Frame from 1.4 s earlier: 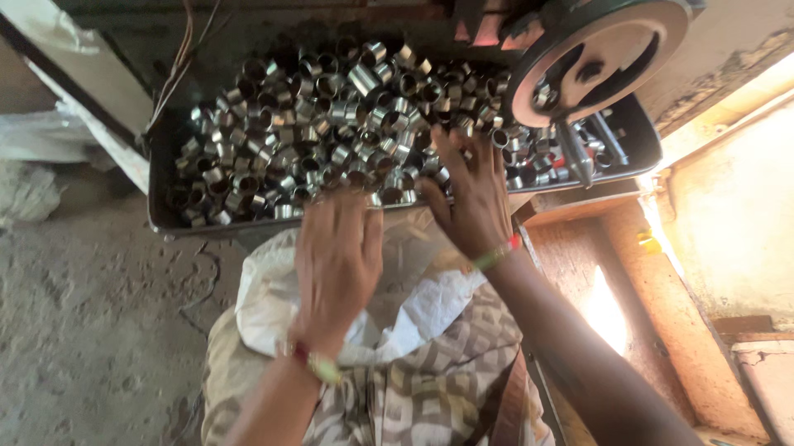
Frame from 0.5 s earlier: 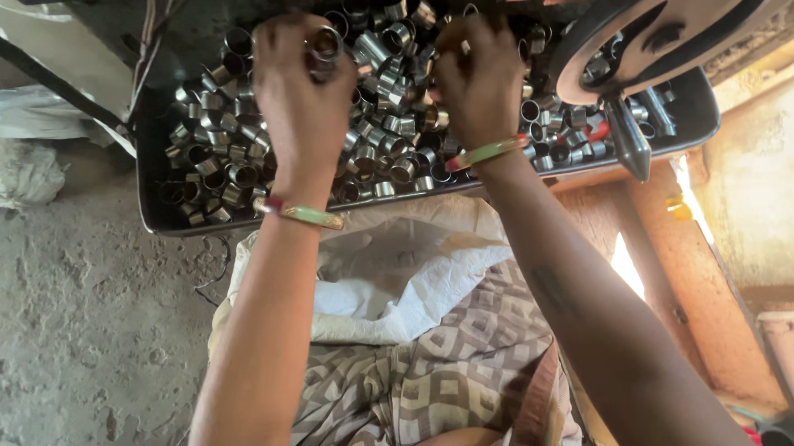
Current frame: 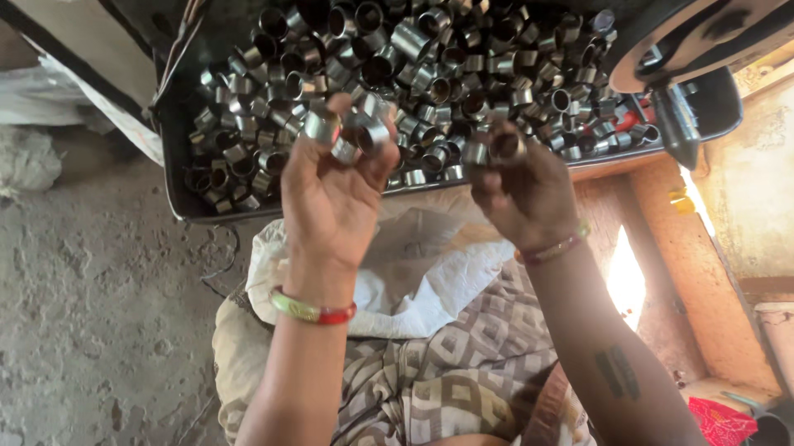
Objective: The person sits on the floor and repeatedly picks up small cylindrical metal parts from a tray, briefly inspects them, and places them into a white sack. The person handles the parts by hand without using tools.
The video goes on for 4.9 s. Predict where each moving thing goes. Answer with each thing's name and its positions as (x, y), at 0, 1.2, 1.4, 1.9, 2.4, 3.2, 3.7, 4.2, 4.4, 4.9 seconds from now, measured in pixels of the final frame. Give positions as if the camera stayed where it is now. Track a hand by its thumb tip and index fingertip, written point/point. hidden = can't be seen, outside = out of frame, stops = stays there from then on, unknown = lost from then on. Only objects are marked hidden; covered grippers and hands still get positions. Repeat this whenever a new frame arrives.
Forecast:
handful of steel rings: (350, 126) (365, 271) hidden hidden hidden hidden hidden hidden hidden hidden
pair of steel rings: (494, 149) (506, 390) (494, 428) (476, 318) (507, 311) (485, 313) (478, 311) (471, 302) (470, 296) (476, 282)
handful of steel rings: hidden hidden hidden hidden hidden hidden hidden (357, 129) (360, 126) (351, 157)
left hand: (329, 123)/(348, 99) (364, 274)/(353, 269) (356, 279)/(362, 275) (384, 279)/(394, 255) (489, 383)/(506, 383) (482, 301)/(481, 287) (462, 262)/(449, 248) (395, 162)/(393, 124) (380, 145)/(384, 115) (342, 164)/(342, 127)
right hand: (531, 139)/(505, 128) (501, 380)/(483, 389) (495, 415)/(479, 432) (488, 304)/(462, 309) (527, 302)/(503, 306) (501, 303)/(476, 305) (491, 300)/(468, 302) (494, 286)/(464, 296) (497, 278)/(466, 284) (495, 272)/(471, 264)

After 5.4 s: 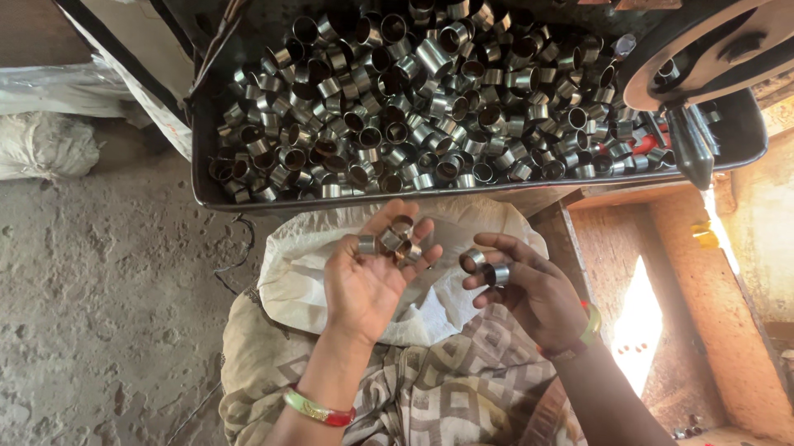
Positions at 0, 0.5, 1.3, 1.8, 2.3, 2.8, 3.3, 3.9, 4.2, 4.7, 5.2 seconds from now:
white woven sack: (416, 275) (416, 275) (402, 276) (395, 272) (407, 265) stops
pair of steel rings: (485, 268) (438, 288) hidden hidden hidden hidden hidden hidden hidden hidden hidden
handful of steel rings: (392, 242) (409, 266) hidden hidden hidden hidden hidden hidden hidden hidden hidden
handful of steel rings: hidden hidden hidden hidden hidden (329, 77) (351, 124) (422, 252) (423, 255) hidden hidden
small steel ring: hidden hidden hidden hidden hidden (513, 174) (477, 243) (460, 231) (461, 238) (480, 271) (502, 300)
left hand: (362, 234)/(399, 206) (392, 257)/(420, 248) (401, 324)/(398, 320) (396, 297)/(397, 289) (412, 234)/(407, 239) (370, 119)/(339, 57) (326, 102)/(323, 93) (396, 243)/(420, 219) (393, 249)/(415, 227) (414, 253)/(423, 241) (447, 66)/(431, 18)
right hand: (506, 264)/(483, 241) (455, 282)/(435, 243) (479, 262)/(464, 243) (461, 222)/(454, 215) (498, 230)/(520, 202) (488, 184)/(506, 142) (482, 209)/(460, 200) (470, 233)/(445, 227) (464, 245)/(445, 232) (479, 275)/(472, 262) (503, 292)/(486, 285)

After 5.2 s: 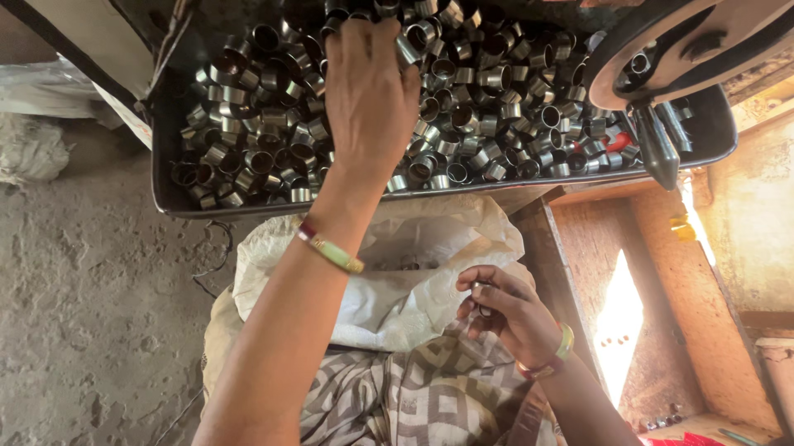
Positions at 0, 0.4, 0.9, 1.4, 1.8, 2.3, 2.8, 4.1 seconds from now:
long steel sleeve: (407, 48) (491, 284) hidden hidden hidden hidden hidden hidden
handful of steel rings: hidden hidden hidden hidden (323, 104) (339, 120) (404, 252) hidden
few steel rings: hidden hidden hidden hidden (496, 171) (490, 153) (452, 223) hidden
left hand: (413, 63)/(392, 16) (491, 319)/(496, 252) (371, 192)/(347, 162) (396, 146)/(354, 80) (339, 89)/(341, 79) (320, 118)/(322, 108) (370, 236)/(393, 234) (403, 161)/(398, 118)
right hand: (480, 287)/(464, 280) (503, 282)/(478, 279) outside/(779, 227) (489, 197)/(511, 161) (479, 190)/(496, 164) (486, 149)/(482, 148) (443, 227)/(443, 218) (426, 169)/(466, 159)

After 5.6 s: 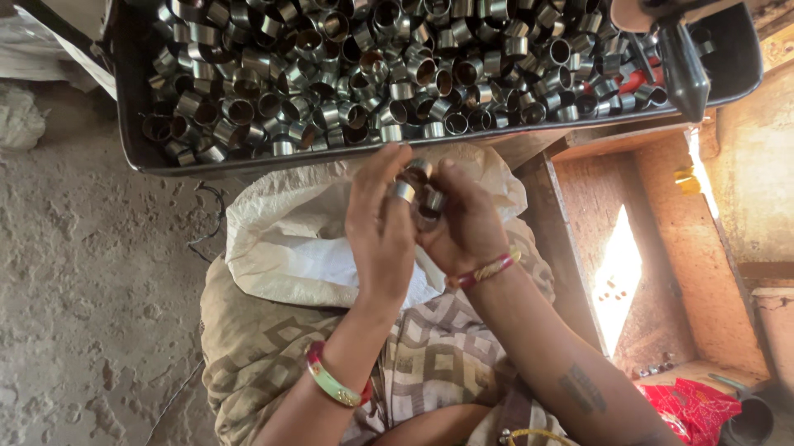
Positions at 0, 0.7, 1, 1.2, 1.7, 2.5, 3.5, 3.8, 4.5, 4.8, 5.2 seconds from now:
few steel rings: (428, 198) (413, 204) (414, 221) hidden hidden hidden hidden hidden hidden hidden hidden
handful of steel rings: hidden hidden hidden hidden (331, 78) (358, 101) (406, 229) hidden hidden hidden hidden
pair of steel rings: hidden hidden hidden hidden (448, 59) (449, 70) (432, 183) (446, 203) (432, 218) (433, 218) (444, 206)
handful of steel rings: hidden hidden hidden hidden hidden hidden hidden hidden (366, 67) (350, 72) (364, 169)
left hand: (396, 189)/(406, 150) (345, 189)/(367, 170) (312, 191)/(353, 171) (347, 169)/(346, 138) (370, 119)/(356, 80) (312, 90)/(325, 86) (398, 205)/(408, 195) (385, 236)/(382, 217) (403, 114)/(390, 58) (368, 71)/(353, 41) (349, 163)/(363, 145)
right hand: (447, 157)/(424, 163) (453, 166)/(404, 180) (462, 163)/(404, 177) (435, 186)/(422, 180) (416, 100)/(424, 45) (478, 60)/(453, 36) (431, 198)/(433, 166) (457, 200)/(442, 187) (454, 198)/(429, 206) (458, 199)/(428, 205) (473, 188)/(434, 190)

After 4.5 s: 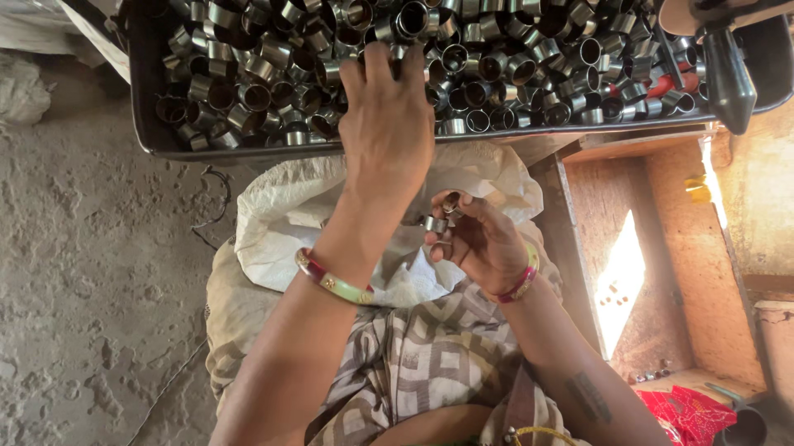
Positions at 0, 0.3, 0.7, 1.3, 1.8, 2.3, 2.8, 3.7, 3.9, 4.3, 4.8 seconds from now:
pair of steel rings: (443, 216) (444, 216) (458, 204) (441, 216) (481, 216) hidden hidden hidden hidden hidden hidden
handful of steel rings: (387, 57) (371, 61) (382, 161) (404, 229) (372, 218) (385, 237) hidden hidden hidden hidden hidden
handful of steel rings: hidden hidden hidden hidden hidden hidden hidden (249, 62) (229, 42) (292, 75) (380, 206)
three steel rings: hidden hidden hidden hidden hidden hidden hidden (542, 58) (565, 42) (506, 97) (495, 170)
left hand: (421, 107)/(413, 49) (390, 61)/(377, 29) (368, 154)/(382, 137) (404, 224)/(407, 212) (343, 204)/(372, 187) (358, 207)/(392, 198) (353, 133)/(343, 109) (250, 66)/(231, 31) (222, 34)/(204, 6) (289, 75)/(281, 41) (368, 204)/(373, 154)
right hand: (467, 196)/(441, 203) (471, 197)/(440, 202) (489, 187)/(449, 187) (444, 221)/(424, 202) (481, 223)/(469, 198) (410, 243)/(422, 180) (546, 168)/(552, 147) (536, 73)/(554, 53) (570, 53)/(587, 32) (521, 99)/(516, 75) (523, 171)/(504, 140)

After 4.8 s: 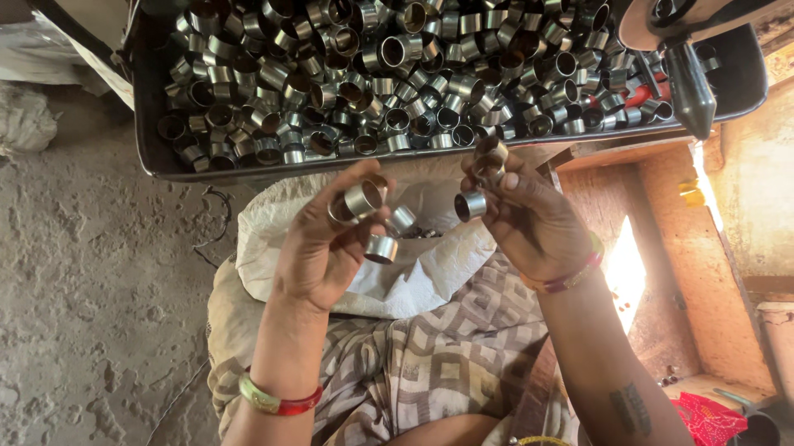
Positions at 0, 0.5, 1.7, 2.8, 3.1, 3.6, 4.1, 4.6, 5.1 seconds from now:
three steel rings: (481, 180) (455, 237) (393, 266) (398, 246) hidden hidden hidden hidden hidden
pair of steel rings: hidden hidden (476, 113) (445, 232) (462, 242) (452, 269) (457, 268) (424, 263) (468, 242)
left hand: (360, 215)/(364, 168) (366, 231)/(372, 217) (373, 232)/(413, 230) (385, 209)/(412, 206) (379, 205)/(375, 188) (275, 135)/(250, 96) (209, 103)/(216, 83) (415, 262)/(424, 229) (322, 151)/(311, 124)
right hand: (508, 180)/(489, 150) (472, 239)/(456, 216) (469, 125)/(477, 96) (461, 230)/(441, 216) (482, 231)/(456, 223) (454, 248)/(435, 245) (456, 249)/(437, 243) (430, 268)/(411, 253) (479, 222)/(458, 223)

